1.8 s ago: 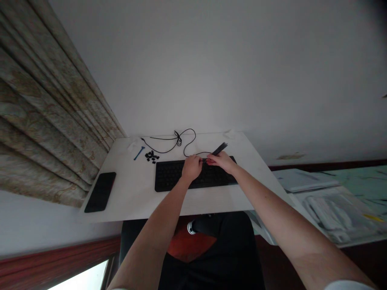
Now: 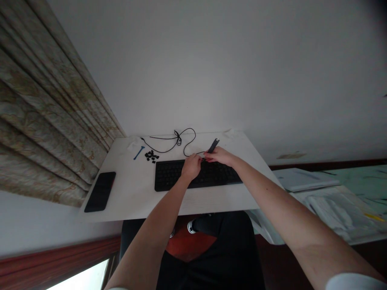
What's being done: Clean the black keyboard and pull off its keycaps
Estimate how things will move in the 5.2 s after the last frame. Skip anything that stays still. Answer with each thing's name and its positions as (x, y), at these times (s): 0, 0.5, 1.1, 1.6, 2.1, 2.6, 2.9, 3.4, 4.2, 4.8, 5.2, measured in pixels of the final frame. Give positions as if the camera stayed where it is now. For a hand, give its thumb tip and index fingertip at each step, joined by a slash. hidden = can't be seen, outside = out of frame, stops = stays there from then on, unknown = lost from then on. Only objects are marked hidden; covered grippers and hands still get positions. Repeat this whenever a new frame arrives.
dark-handled keycap puller: (211, 149) (211, 151) (211, 150) (213, 151) (209, 151) (210, 153) (208, 153) (208, 141) (229, 151) (229, 150) (219, 152)
small black keycap: hidden hidden hidden hidden hidden hidden hidden (200, 160) (149, 153) hidden hidden
left hand: (200, 160)/(202, 161) (205, 165)/(203, 162) (201, 162)/(202, 162) (201, 160)/(202, 162) (195, 160)/(201, 160) (200, 162)/(202, 162) (200, 162)/(201, 163) (201, 159)/(202, 160) (151, 156)/(153, 156) (186, 165)/(188, 158) (204, 158)/(206, 158)
right hand: (203, 157)/(204, 156) (203, 158)/(203, 158) (202, 155)/(203, 157) (203, 156)/(204, 157) (200, 157)/(201, 159) (202, 159)/(201, 160) (201, 158)/(201, 161) (201, 148)/(202, 151) (217, 153)/(216, 156) (217, 152)/(216, 154) (208, 155)/(208, 157)

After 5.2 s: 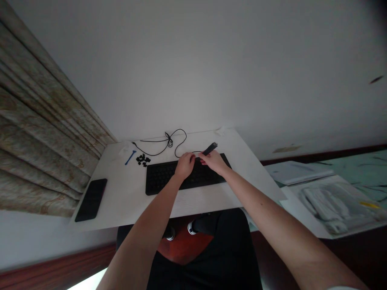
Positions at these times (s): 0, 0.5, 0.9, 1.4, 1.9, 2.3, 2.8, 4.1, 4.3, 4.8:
dark-handled keycap puller: (207, 151) (203, 151) (204, 149) (203, 149) (206, 147) (209, 151) (206, 149) (201, 151) (201, 151) (204, 140)

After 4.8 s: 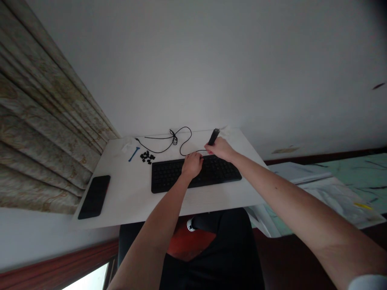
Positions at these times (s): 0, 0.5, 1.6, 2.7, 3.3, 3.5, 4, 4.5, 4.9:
dark-handled keycap puller: (212, 139) (248, 154) (254, 165) (215, 146) (218, 148) (219, 148) (218, 146) (216, 148) (215, 149)
small black keycap: (201, 158) (189, 150) hidden hidden hidden hidden hidden hidden hidden
left hand: (202, 160)/(202, 159) (188, 149)/(190, 150) (204, 161)/(205, 159) (205, 160)/(204, 158) stops
right hand: (206, 148)/(208, 152) (232, 152)/(233, 154) (241, 159)/(240, 161) (207, 152)/(210, 156) (208, 154)/(209, 157) (207, 154)/(209, 155) (206, 153)/(209, 155) stops

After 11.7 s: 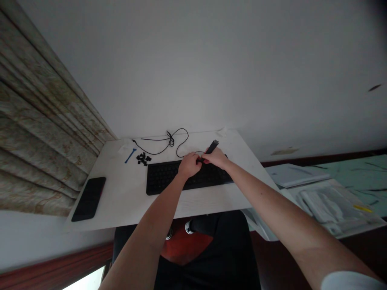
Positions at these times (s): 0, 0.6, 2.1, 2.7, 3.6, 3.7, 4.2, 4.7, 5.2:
dark-handled keycap puller: (210, 149) (210, 149) (203, 145) (245, 161) (247, 161) (248, 162) (247, 161) (247, 161) (221, 147)
small black keycap: hidden hidden (199, 158) (195, 155) (143, 157) (144, 159) hidden hidden hidden
left hand: (200, 163)/(201, 161) (200, 162)/(200, 161) (201, 161)/(201, 161) (196, 154)/(196, 156) (144, 161)/(143, 164) (144, 162)/(144, 164) (184, 162)/(187, 160) (205, 162)/(206, 160) (206, 162)/(205, 158)
right hand: (200, 157)/(203, 157) (200, 156)/(202, 156) (199, 154)/(200, 155) (235, 157)/(233, 161) (235, 159)/(233, 162) (235, 159)/(234, 162) (234, 158)/(233, 162) (234, 158)/(233, 161) (213, 151)/(213, 155)

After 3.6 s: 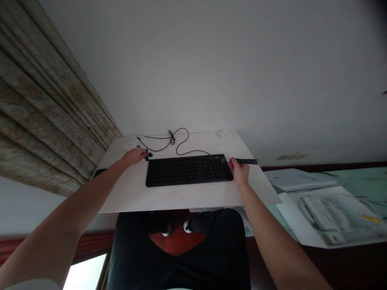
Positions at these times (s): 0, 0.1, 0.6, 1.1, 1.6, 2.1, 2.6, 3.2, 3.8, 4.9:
dark-handled keycap puller: (243, 161) (244, 162) (243, 161) (243, 161) (218, 146) (211, 148) (212, 149) (209, 149) (208, 150) (242, 160)
left hand: (147, 157)/(146, 159) (146, 157)/(146, 159) (182, 159)/(186, 158) (203, 160)/(204, 159) (204, 160)/(203, 157) (201, 159)/(202, 157) (203, 160)/(203, 159) (203, 160)/(203, 160) (204, 159)/(203, 161) (200, 153)/(199, 155)
right hand: (232, 158)/(231, 162) (231, 158)/(231, 162) (231, 158)/(230, 161) (231, 158)/(230, 161) (210, 150)/(210, 154) (205, 154)/(207, 158) (204, 155)/(206, 157) (204, 155)/(204, 158) (203, 155)/(203, 158) (232, 155)/(230, 157)

